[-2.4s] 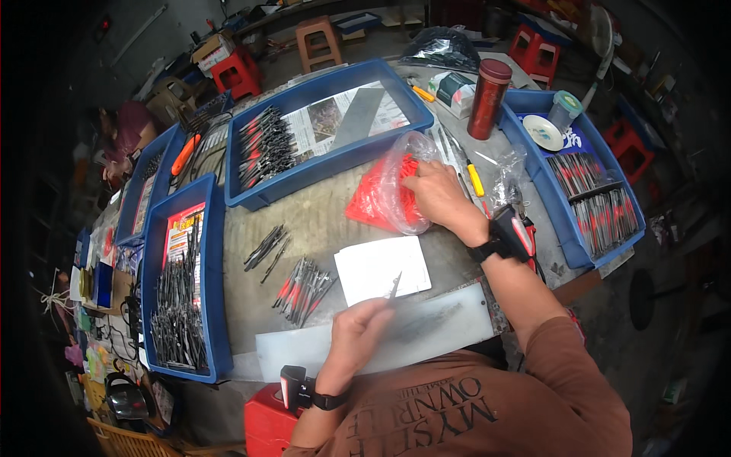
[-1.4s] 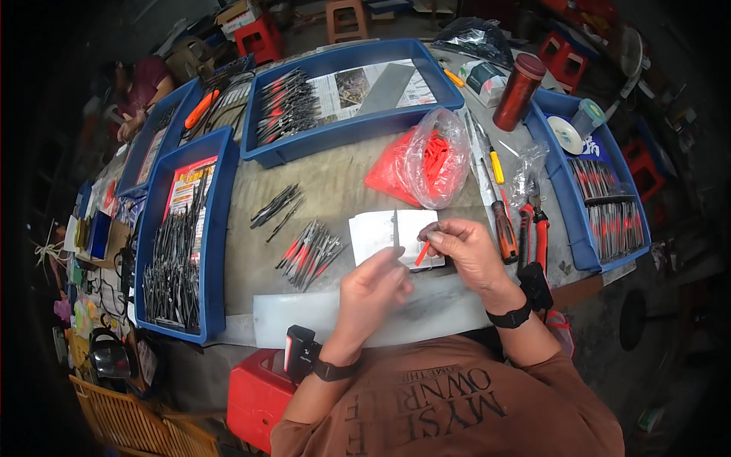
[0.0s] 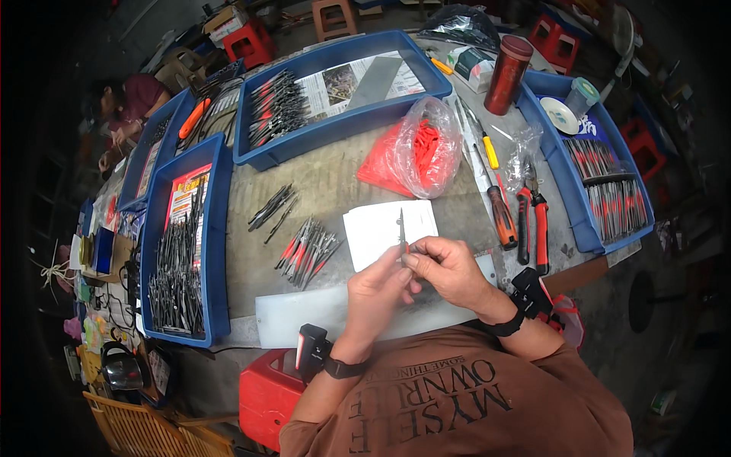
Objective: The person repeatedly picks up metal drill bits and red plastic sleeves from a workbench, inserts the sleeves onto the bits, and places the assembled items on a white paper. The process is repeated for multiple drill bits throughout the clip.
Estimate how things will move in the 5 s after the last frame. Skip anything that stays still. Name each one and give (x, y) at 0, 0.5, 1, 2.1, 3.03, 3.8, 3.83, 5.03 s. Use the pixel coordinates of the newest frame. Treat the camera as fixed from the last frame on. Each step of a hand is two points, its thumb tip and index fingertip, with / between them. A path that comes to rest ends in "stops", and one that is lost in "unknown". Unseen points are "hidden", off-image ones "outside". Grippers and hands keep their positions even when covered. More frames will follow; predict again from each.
dark metal bit: (402, 238) (420, 235) (397, 231) (403, 232) (397, 235) (400, 233) (402, 232) (428, 236)
red plastic sleeve: (408, 254) (417, 262) (387, 243) (401, 233) (396, 235) (398, 235) (401, 233) (418, 242)
orange and black screwdriver: (495, 192) (495, 192) (493, 187) (443, 176) (449, 186) (439, 179) (451, 174) (476, 190)
left hand: (407, 271)/(405, 246) (411, 278)/(407, 252) (372, 262)/(375, 255) (378, 249)/(384, 243) (375, 253)/(382, 246) (382, 247)/(382, 243) (381, 247)/(381, 243) (389, 258)/(390, 254)
right hand: (407, 259)/(401, 261) (416, 247)/(414, 246) (488, 200)/(498, 184) (415, 173)/(427, 171) (391, 192)/(410, 195) (400, 193)/(410, 184) (419, 186)/(426, 175) (457, 213)/(450, 210)

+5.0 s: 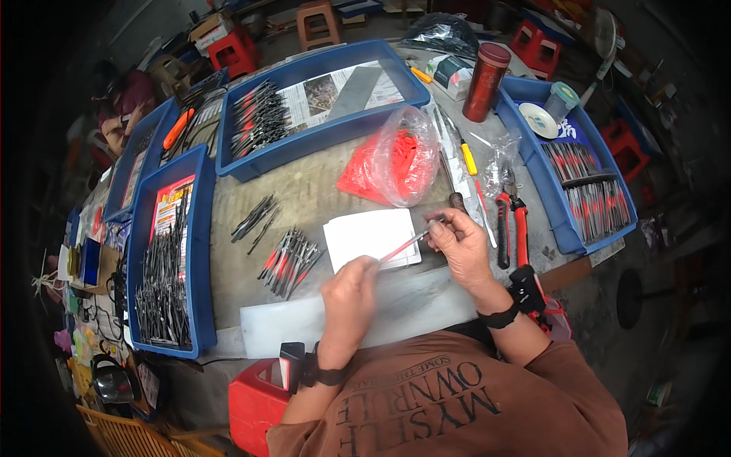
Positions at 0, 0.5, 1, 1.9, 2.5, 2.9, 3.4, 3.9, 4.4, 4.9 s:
dark metal bit: (408, 243) (405, 262) (406, 264) (399, 245) (399, 244) (397, 248) (403, 247) (403, 248) (397, 251) (408, 262)
left hand: (370, 267)/(370, 263) (396, 277)/(393, 268) (394, 277)/(392, 269) (386, 266)/(390, 246) (390, 266)/(389, 246) (389, 267)/(389, 246) (394, 269)/(392, 248) (393, 271)/(391, 254) (390, 270)/(391, 251) (394, 276)/(404, 258)
right hand: (436, 220)/(429, 217) (413, 242)/(406, 245) (410, 249)/(406, 248) (409, 233)/(402, 235) (395, 258)/(397, 255) (394, 257)/(399, 254) (398, 255)/(406, 264) (399, 255)/(405, 263) (411, 246)/(405, 234) (418, 247)/(412, 246)

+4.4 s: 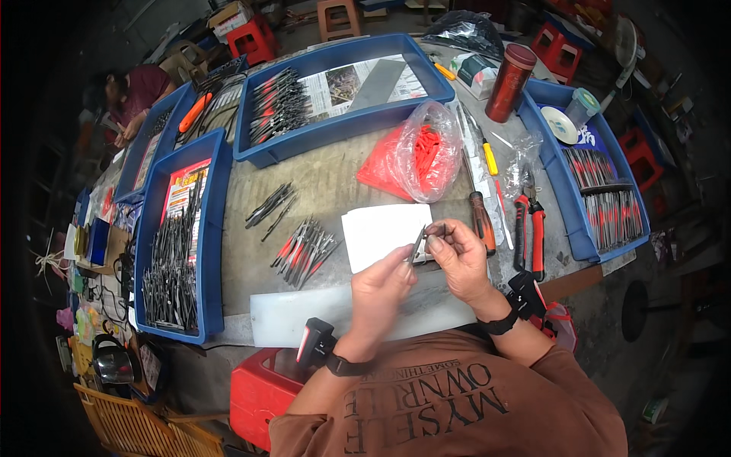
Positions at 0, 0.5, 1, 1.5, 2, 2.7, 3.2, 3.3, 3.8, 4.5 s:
dark metal bit: (416, 247) (426, 258) hidden hidden hidden hidden hidden hidden hidden hidden
dark metal bit: (279, 218) (279, 218) (279, 218) (279, 218) (284, 213) (409, 263) (398, 257) (398, 256) (392, 251) (381, 249)
left hand: (407, 266)/(410, 246) (412, 272)/(422, 254) (316, 262)/(317, 244) (305, 259)/(306, 246) (276, 226)/(275, 222) (399, 279)/(399, 272) (394, 289)/(395, 283) (394, 288)/(395, 282) (393, 287)/(394, 279) (388, 280)/(387, 273)
right hand: (430, 242)/(425, 230) (437, 244)/(431, 243) (436, 243)/(428, 248) (436, 248)/(430, 254) (437, 250)/(431, 255) (410, 252)/(407, 247) (427, 161)/(422, 152) (426, 162)/(420, 157) (426, 172)/(421, 169) (424, 148)/(424, 141)

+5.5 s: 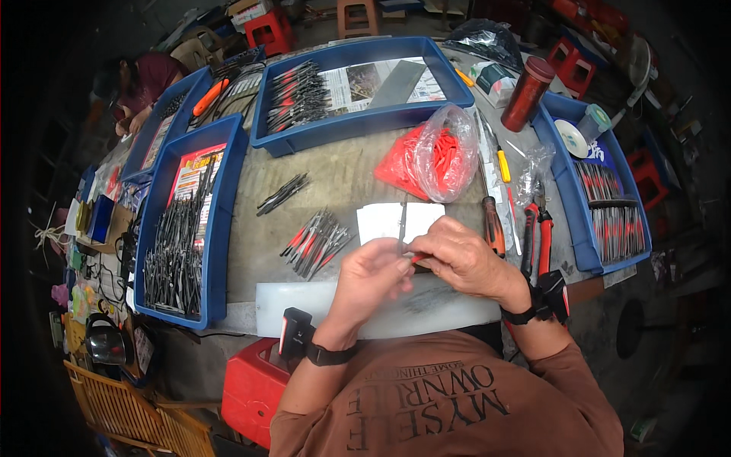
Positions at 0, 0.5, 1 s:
red plastic sleeve: (416, 258) (418, 257) (421, 243)
left hand: (404, 260)/(404, 251) (409, 262)/(406, 252) (415, 271)/(412, 241)

